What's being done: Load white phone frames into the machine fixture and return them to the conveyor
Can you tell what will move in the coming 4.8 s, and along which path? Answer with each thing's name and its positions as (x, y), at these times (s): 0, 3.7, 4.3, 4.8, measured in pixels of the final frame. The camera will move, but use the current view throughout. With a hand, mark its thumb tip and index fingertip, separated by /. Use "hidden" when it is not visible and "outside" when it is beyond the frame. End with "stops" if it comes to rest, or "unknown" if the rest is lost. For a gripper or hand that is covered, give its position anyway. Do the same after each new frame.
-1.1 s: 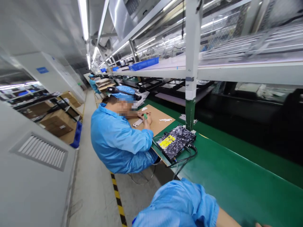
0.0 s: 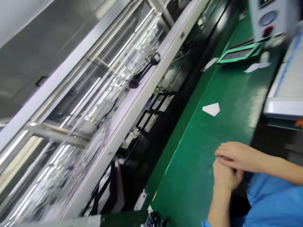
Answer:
right hand: (217, 157)/(217, 161) (165, 173)/(161, 166) unknown

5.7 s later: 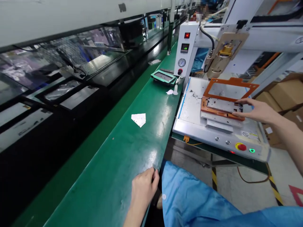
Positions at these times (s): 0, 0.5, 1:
right hand: (234, 110)/(236, 104) (220, 107)/(220, 98) (221, 109)/(218, 97)

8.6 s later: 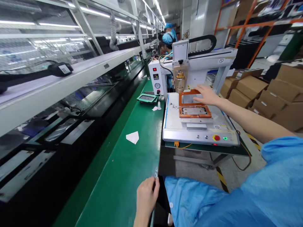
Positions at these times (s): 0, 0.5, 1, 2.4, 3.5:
orange hinged fixture lid: (192, 98) (194, 112) (192, 108) stops
left hand: (156, 178)/(156, 188) (156, 178)/(156, 187) (158, 176)/(157, 183) (90, 224)/(93, 224) (82, 222)/(84, 217)
right hand: (192, 98)/(193, 89) (206, 111)/(205, 111) (225, 134)/(229, 132) (107, 182)/(108, 182) (98, 185)/(99, 186)

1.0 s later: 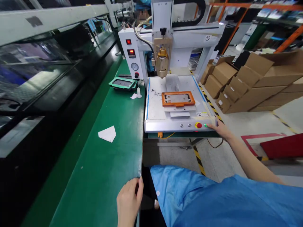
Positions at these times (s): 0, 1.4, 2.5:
left hand: (140, 179)/(140, 186) outside outside
right hand: (204, 123)/(206, 119) (74, 197)/(76, 196) (59, 205)/(62, 205)

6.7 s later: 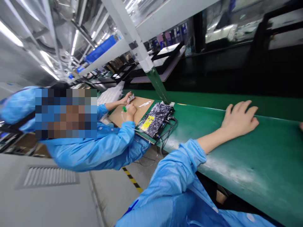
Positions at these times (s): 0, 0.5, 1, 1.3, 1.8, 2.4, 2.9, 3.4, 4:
left hand: (253, 117)/(253, 109) (250, 114)/(251, 102) (251, 114)/(254, 110) (250, 113)/(253, 110) (250, 114)/(253, 98) (249, 112)/(243, 100) (249, 112)/(245, 104) (250, 112)/(249, 106) (253, 117)/(249, 111)

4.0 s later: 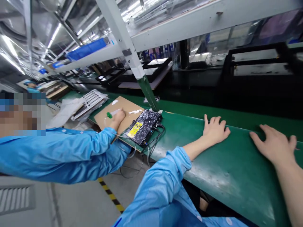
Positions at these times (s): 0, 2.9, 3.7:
white phone frame: hidden (244, 104) (260, 147)
right hand: (250, 132)/(253, 124) (237, 117)/(249, 99) unknown

